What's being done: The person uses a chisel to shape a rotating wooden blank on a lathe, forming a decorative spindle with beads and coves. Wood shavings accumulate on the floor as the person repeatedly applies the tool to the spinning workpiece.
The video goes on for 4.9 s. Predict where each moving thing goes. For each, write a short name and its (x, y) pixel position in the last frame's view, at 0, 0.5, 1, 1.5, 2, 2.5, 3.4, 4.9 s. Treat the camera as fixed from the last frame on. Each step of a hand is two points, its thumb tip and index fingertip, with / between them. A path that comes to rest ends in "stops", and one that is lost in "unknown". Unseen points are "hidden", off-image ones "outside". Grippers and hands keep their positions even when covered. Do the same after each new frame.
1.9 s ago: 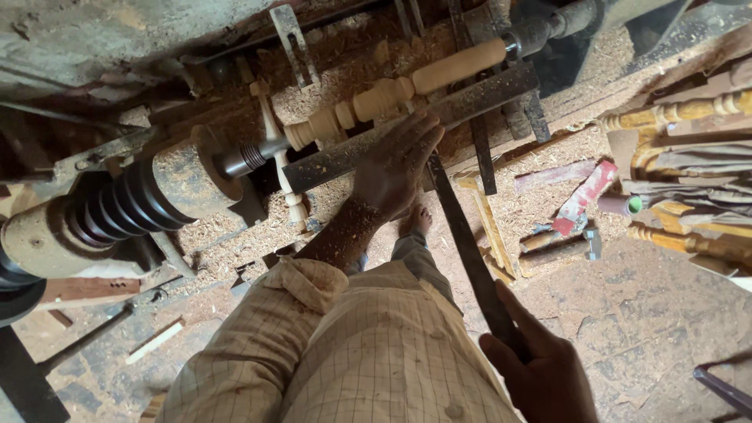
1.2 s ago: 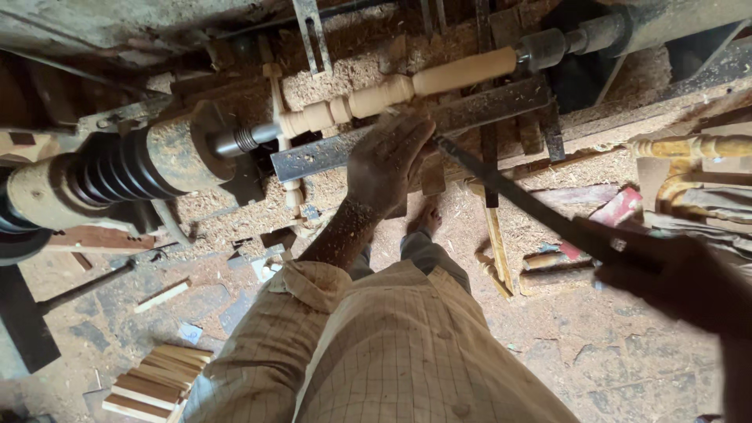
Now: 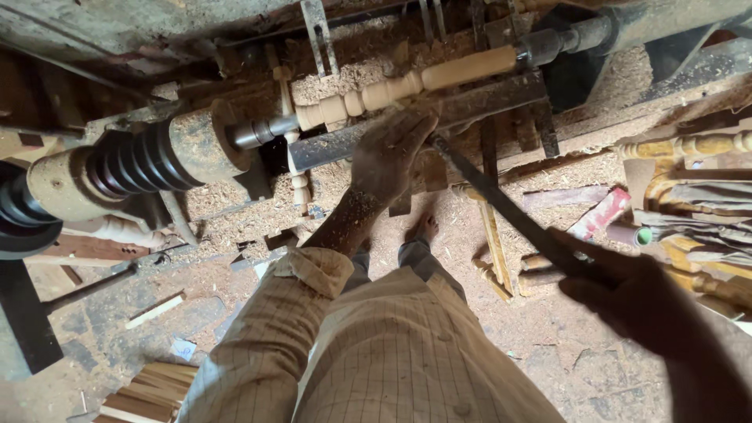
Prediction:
long dark metal turning chisel: (503, 204) (440, 241) (472, 226) (529, 172) (447, 236) (499, 208) (521, 160) (490, 183)
left hand: (425, 137)/(437, 120) (422, 141)/(439, 128) (421, 137)/(442, 126) (446, 131)/(440, 108) (425, 159)/(436, 128) (439, 143)/(446, 120) (424, 113)/(421, 98) (401, 127)/(410, 110)
right hand: (563, 286)/(561, 236) (439, 327)/(471, 278) (493, 318)/(510, 268) (605, 228)/(594, 204) (453, 333)/(478, 277) (541, 295)/(546, 241) (598, 210)/(583, 166) (556, 249)/(544, 194)

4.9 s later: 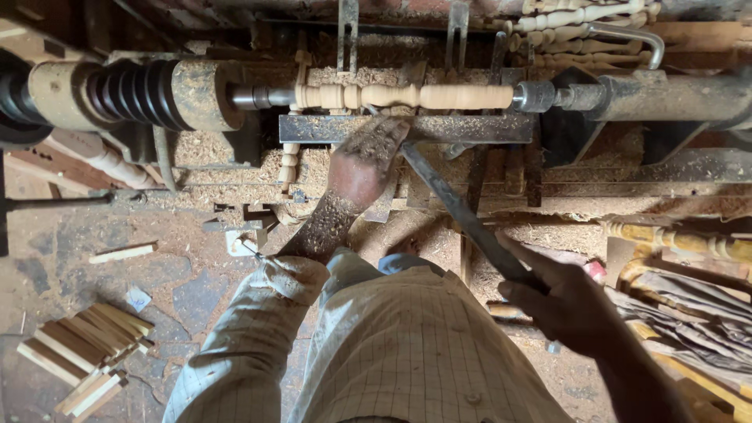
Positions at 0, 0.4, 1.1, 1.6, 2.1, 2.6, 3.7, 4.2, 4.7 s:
long dark metal turning chisel: (458, 209) (458, 225) (416, 252) (413, 246) (464, 237) (485, 224) (461, 234) (493, 234) (467, 246)
left hand: (393, 136)/(404, 121) (411, 144)/(420, 130) (413, 157)/(437, 145) (414, 153)/(438, 142) (430, 167)/(438, 142) (435, 160)/(440, 135) (434, 161)/(443, 139) (465, 150)/(473, 140) (457, 159)/(473, 147)
right hand: (501, 288)/(507, 234) (483, 310)/(502, 269) (391, 327)/(431, 296) (390, 321)/(428, 288) (472, 322)/(495, 277) (517, 306)/(525, 257) (469, 321)/(492, 283) (513, 323)/(531, 285) (468, 339)/(496, 310)

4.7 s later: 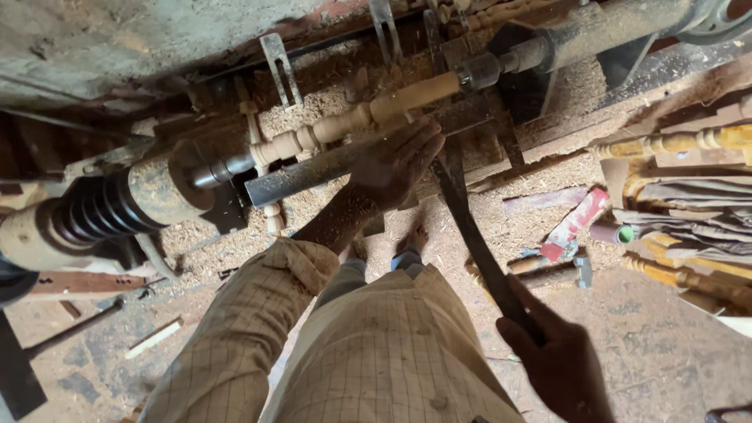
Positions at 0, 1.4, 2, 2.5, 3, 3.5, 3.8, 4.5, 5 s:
long dark metal turning chisel: (469, 233) (526, 194) (464, 236) (513, 225) (542, 174) (471, 230) (451, 235) (513, 208) (544, 171)
left hand: (429, 152)/(440, 137) (467, 133)/(469, 114) (455, 142)/(466, 122) (463, 131)/(474, 121) (468, 130)/(463, 113) (452, 138)/(465, 120) (459, 138)/(469, 119) (464, 135)/(468, 121) (472, 126)/(465, 110)
right hand: (501, 321)/(517, 282) (591, 275)/(582, 222) (455, 323)/(487, 282) (539, 308)/(553, 263) (611, 228)/(595, 190) (472, 314)/(500, 274) (434, 312)/(470, 273) (549, 298)/(563, 253) (613, 232)/(606, 202)

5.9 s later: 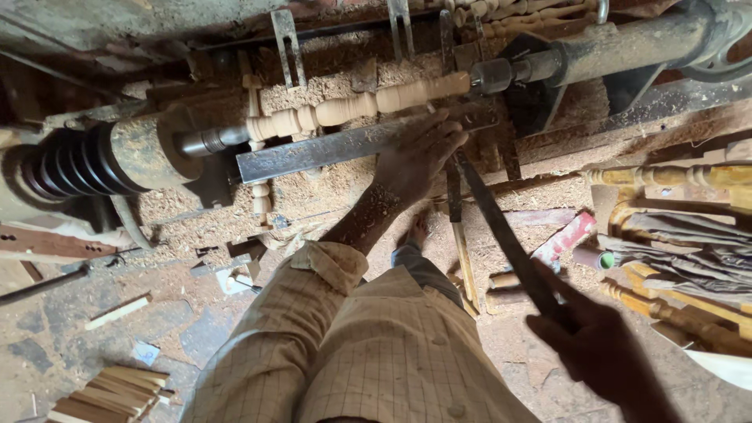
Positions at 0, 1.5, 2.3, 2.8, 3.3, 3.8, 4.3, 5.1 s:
long dark metal turning chisel: (499, 227) (483, 229) (465, 237) (424, 247) (503, 213) (490, 229) (470, 238) (548, 181)
left hand: (450, 143)/(461, 137) (435, 148)/(443, 139) (419, 152)/(435, 136) (429, 148)/(440, 132) (441, 150)/(445, 131) (457, 135)/(468, 125) (469, 145)/(469, 124) (471, 138)/(467, 116)
right hand: (528, 323)/(542, 272) (510, 323)/(525, 274) (492, 330)/(509, 286) (406, 335)/(442, 296) (553, 298)/(557, 248) (509, 326)/(530, 287) (458, 326)/(493, 286) (619, 247)/(603, 210)

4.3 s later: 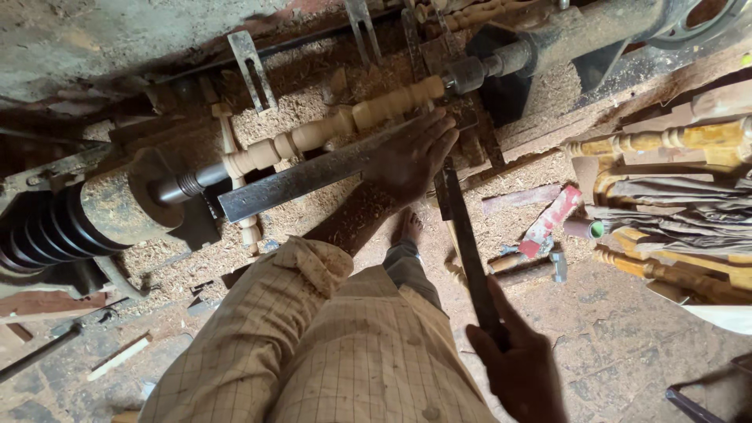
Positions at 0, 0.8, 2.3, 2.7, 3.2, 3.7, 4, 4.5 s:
long dark metal turning chisel: (465, 237) (533, 168) (463, 248) (438, 248) (488, 232) (521, 185) (531, 194) (464, 242)
left hand: (451, 145)/(447, 123) (451, 139)/(445, 118) (425, 155)/(429, 141) (438, 146)/(437, 120) (438, 141)/(443, 125) (407, 127)/(415, 112) (441, 129)/(446, 118) (435, 144)/(454, 128)
right hand: (467, 326)/(495, 280) (609, 221)/(588, 187) (492, 343)/(508, 295) (427, 341)/(463, 297) (518, 327)/(532, 266) (581, 236)/(589, 229) (587, 256)/(574, 209) (462, 330)/(493, 283)

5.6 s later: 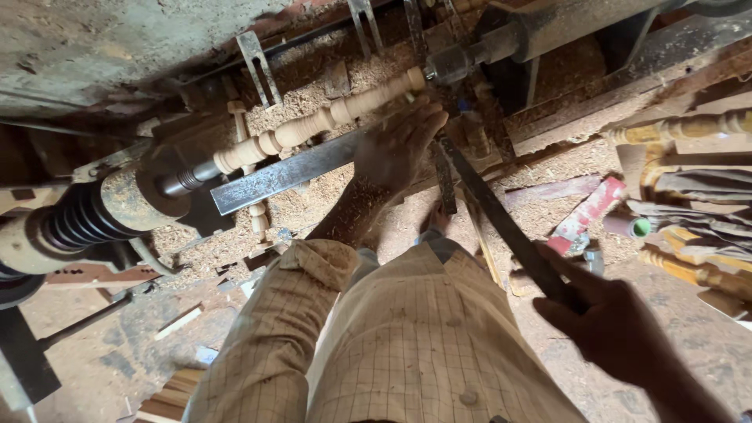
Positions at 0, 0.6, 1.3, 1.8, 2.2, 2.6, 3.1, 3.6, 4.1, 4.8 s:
long dark metal turning chisel: (496, 214) (529, 174) (446, 217) (475, 214) (521, 167) (497, 191) (483, 212) (445, 239) (418, 247) (522, 195)
left hand: (435, 121)/(440, 115) (434, 121)/(429, 109) (442, 121)/(458, 100) (428, 130)/(436, 123) (397, 126)/(414, 107) (396, 137)/(407, 124) (402, 137)/(410, 123) (408, 151)/(416, 135) (419, 152)/(427, 124) (431, 129)/(433, 116)
right hand: (537, 306)/(549, 252) (596, 237)/(586, 196) (431, 308)/(469, 264) (496, 303)/(517, 246) (589, 224)/(576, 177) (567, 261)/(558, 207) (535, 293)/(543, 239) (464, 336)/(488, 287) (400, 331)/(442, 285) (588, 269)/(587, 215)

